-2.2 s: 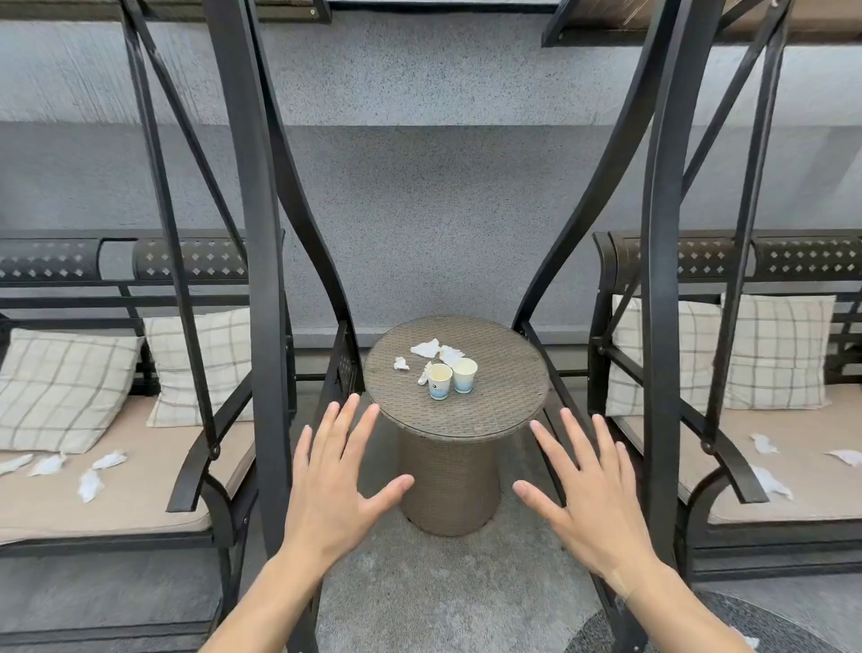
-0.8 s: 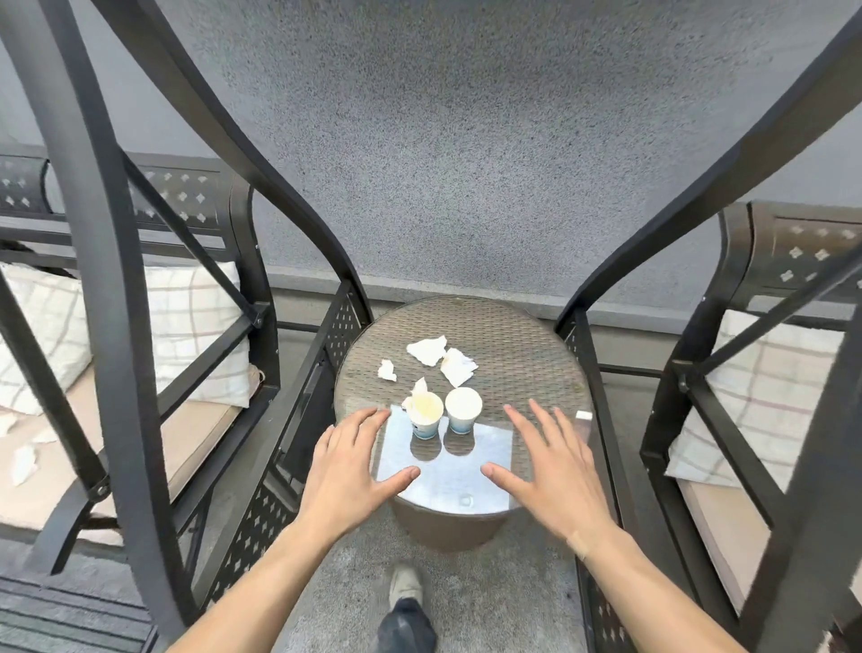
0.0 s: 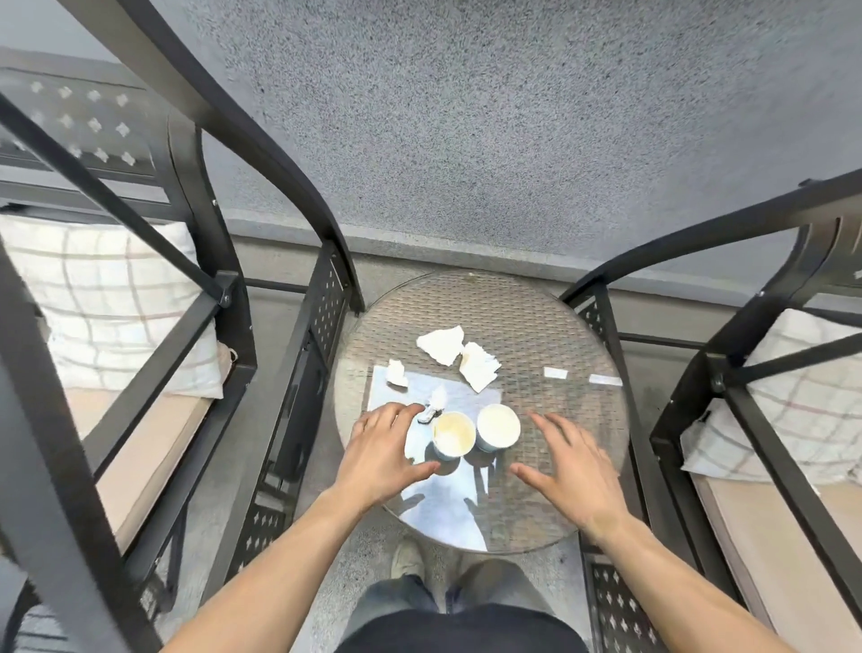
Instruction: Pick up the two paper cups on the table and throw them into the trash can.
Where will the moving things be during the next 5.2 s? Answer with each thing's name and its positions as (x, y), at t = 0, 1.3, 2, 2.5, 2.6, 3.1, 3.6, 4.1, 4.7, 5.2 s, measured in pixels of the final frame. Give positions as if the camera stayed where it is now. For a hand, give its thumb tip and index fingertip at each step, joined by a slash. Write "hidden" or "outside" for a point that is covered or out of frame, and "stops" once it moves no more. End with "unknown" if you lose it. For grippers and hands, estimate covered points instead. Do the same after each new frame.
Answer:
paper cup with brown-stained inside: (453, 436) (457, 436) (382, 515) outside outside hidden hidden hidden hidden hidden
paper cup with white inside: (497, 428) (492, 430) (440, 454) outside outside hidden hidden hidden hidden hidden
left hand: (438, 462)/(421, 405) (459, 454)/(446, 401) (412, 531)/(357, 493) outside outside unknown
right hand: (513, 463)/(533, 408) (492, 449)/(495, 398) (455, 480)/(428, 425) outside outside unknown

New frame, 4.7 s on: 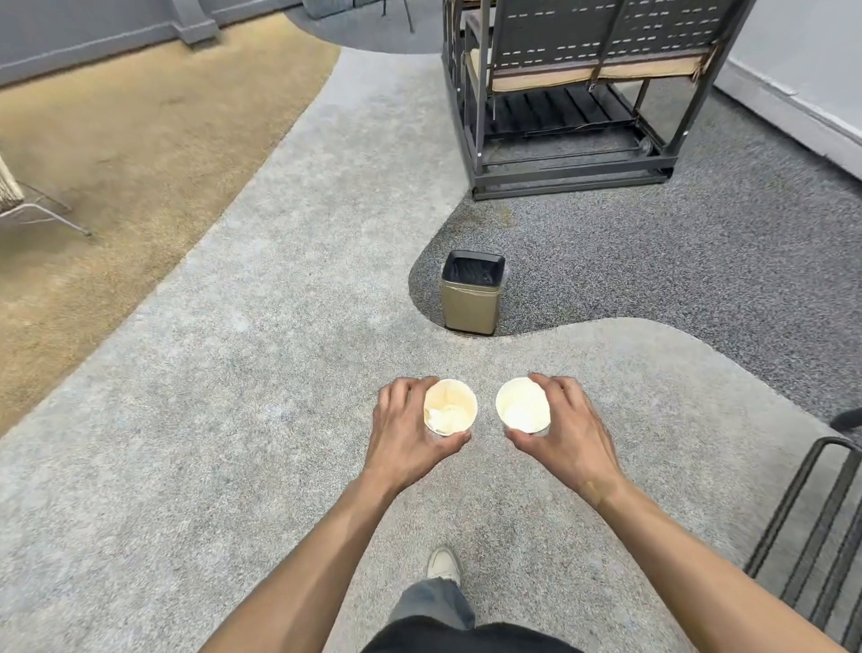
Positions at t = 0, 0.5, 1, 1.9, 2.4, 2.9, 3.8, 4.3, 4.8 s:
paper cup with brown-stained inside: (450, 408) (430, 297) (453, 211) (445, 151) (462, 154) (463, 234) (469, 273) stops
paper cup with white inside: (523, 405) (489, 297) (500, 218) (483, 156) (498, 166) (490, 239) (480, 275) stops
left hand: (467, 428)/(434, 373) (444, 310)/(419, 275) (467, 216)/(443, 194) (452, 155)/(439, 140) (470, 156)/(457, 145) (467, 238)/(458, 224) (467, 279)/(465, 263) (475, 220)/(469, 210) (500, 115)/(499, 96)
right hand: (504, 428)/(530, 370) (474, 313)/(498, 272) (490, 230)/(504, 198) (471, 160)/(489, 143) (487, 168)/(503, 154) (484, 243)/(495, 229) (478, 279)/(485, 266) (486, 224)/(496, 211) (516, 121)/(536, 109)

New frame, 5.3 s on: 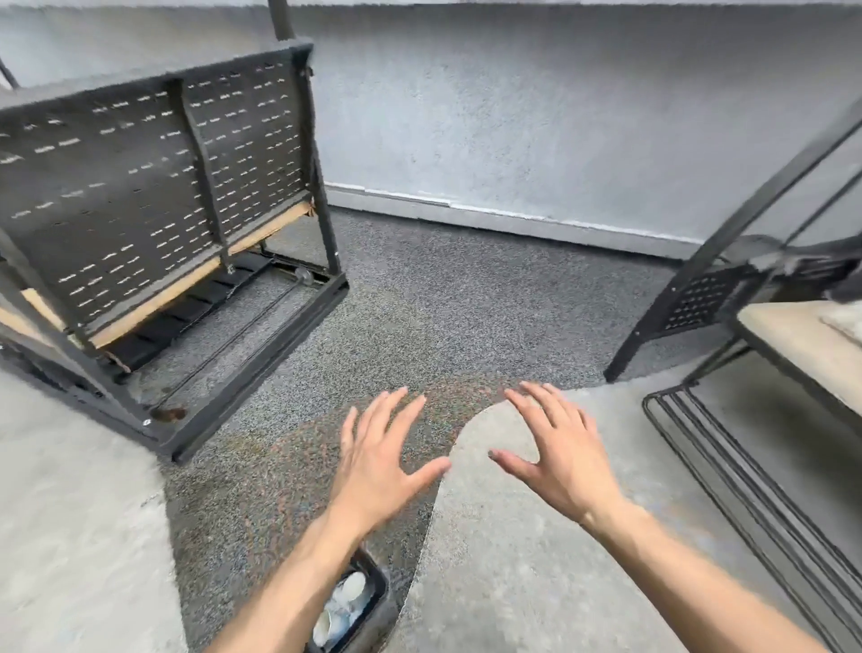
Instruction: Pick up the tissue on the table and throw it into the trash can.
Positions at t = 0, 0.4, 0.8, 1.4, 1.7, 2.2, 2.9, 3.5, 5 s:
left hand: (448, 457)/(423, 393) (810, 539)/(776, 441) outside unknown
right hand: (493, 453)/(508, 392) outside outside unknown

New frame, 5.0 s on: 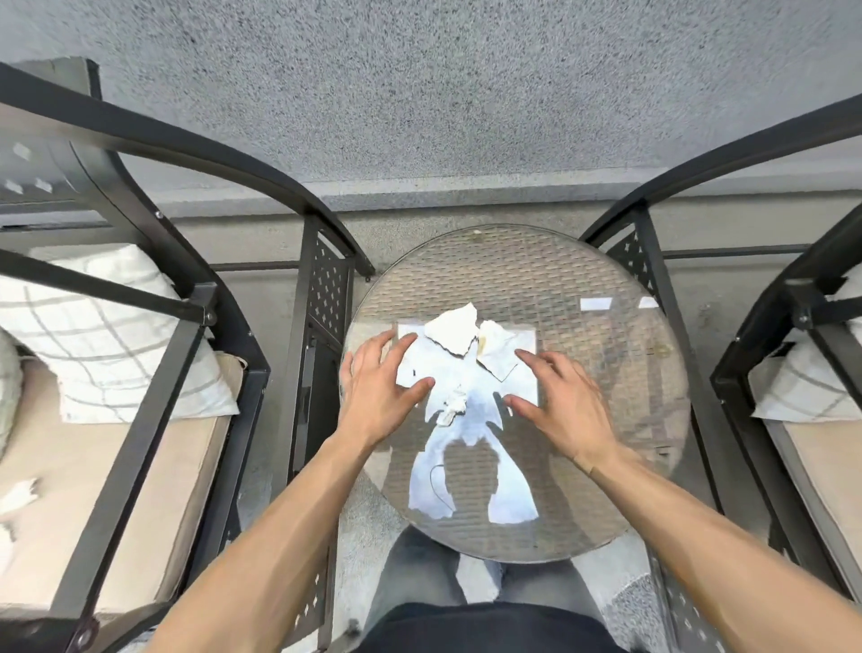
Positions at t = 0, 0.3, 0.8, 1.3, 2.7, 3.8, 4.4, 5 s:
large white tissue: (453, 329) (453, 329) (453, 329) (457, 337) (412, 306) outside hidden hidden
brown-stained tissue: (498, 349) (498, 349) (498, 349) (498, 344) (474, 316) outside hidden hidden
small crumpled tissue: (405, 370) (405, 370) (409, 388) hidden hidden hidden hidden hidden
narrow twisted tissue: (451, 408) (451, 408) (452, 408) (492, 366) hidden hidden hidden hidden
left hand: (429, 376)/(411, 335) (417, 383)/(402, 349) (408, 386)/(409, 377) (445, 345)/(450, 322) (401, 327)/(410, 307) outside unknown
right hand: (508, 398)/(522, 354) (468, 409)/(477, 373) (459, 414)/(454, 398) (499, 370)/(490, 355) (477, 337)/(472, 314) outside unknown

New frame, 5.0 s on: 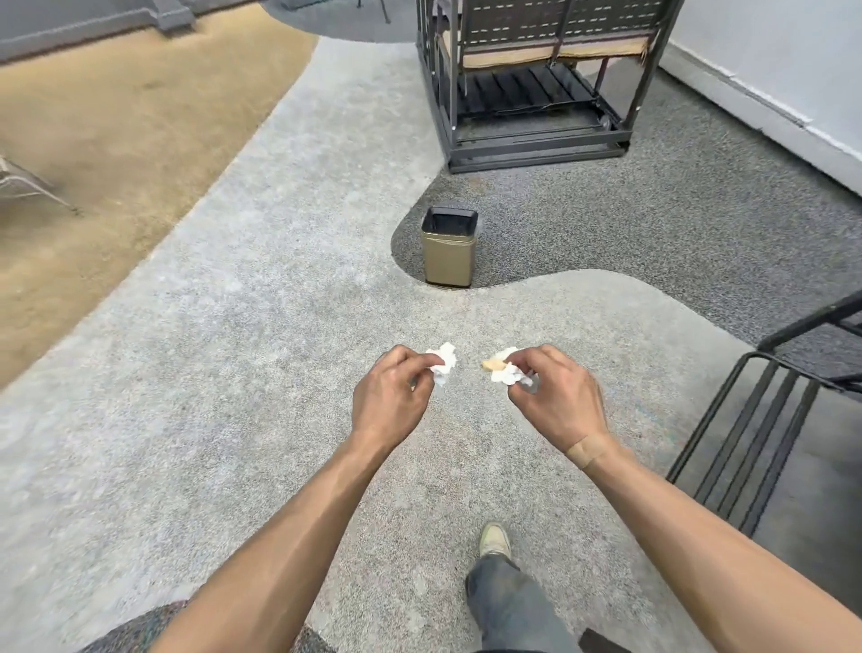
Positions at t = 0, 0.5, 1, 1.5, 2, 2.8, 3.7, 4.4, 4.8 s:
large white tissue: (442, 361) (461, 250) (445, 181) (433, 131) (441, 84) (436, 73) (443, 169) (443, 227) (448, 228)
brown-stained tissue: (506, 366) (510, 253) (476, 182) (461, 133) (464, 91) (452, 75) (469, 168) (456, 227) (454, 227)
left hand: (427, 369)/(438, 360) (453, 245)/(460, 237) (436, 174)/(443, 169) (425, 121)/(430, 116) (436, 76)/(440, 72) (430, 62)/(434, 60) (440, 158)/(440, 160) (440, 220)/(438, 221) (443, 181)/(442, 181)
right hand: (513, 381)/(506, 365) (516, 254)/(512, 243) (480, 181)/(478, 172) (463, 129)/(462, 122) (466, 89)/(465, 83) (451, 71)/(452, 68) (469, 161)/(471, 161) (459, 221)/(461, 220) (461, 180)/(467, 180)

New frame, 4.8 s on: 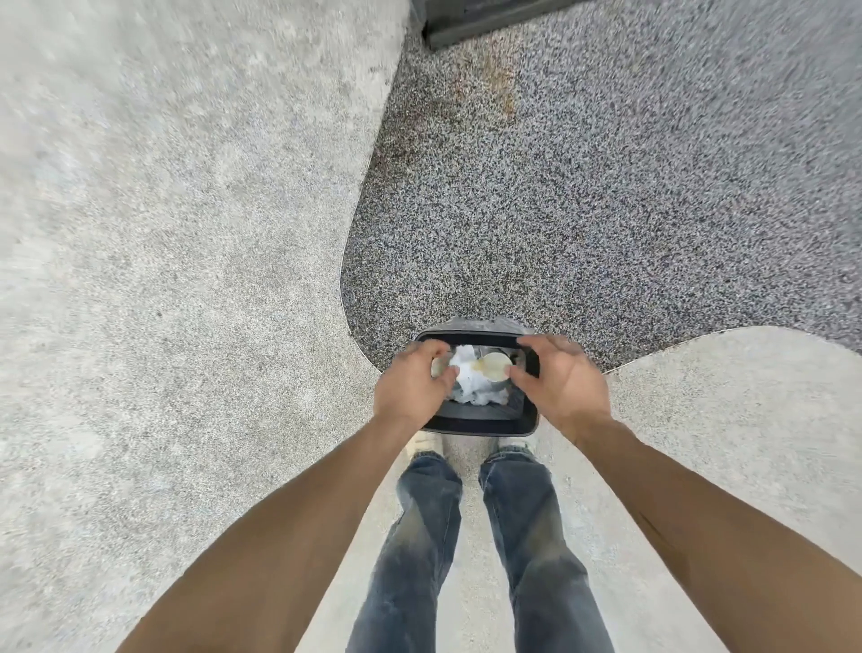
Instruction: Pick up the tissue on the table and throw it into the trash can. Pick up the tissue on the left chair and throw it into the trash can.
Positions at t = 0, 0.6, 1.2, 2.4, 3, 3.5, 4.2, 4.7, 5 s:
left hand: (452, 366)/(447, 349) outside unknown
right hand: (511, 364)/(524, 336) outside unknown

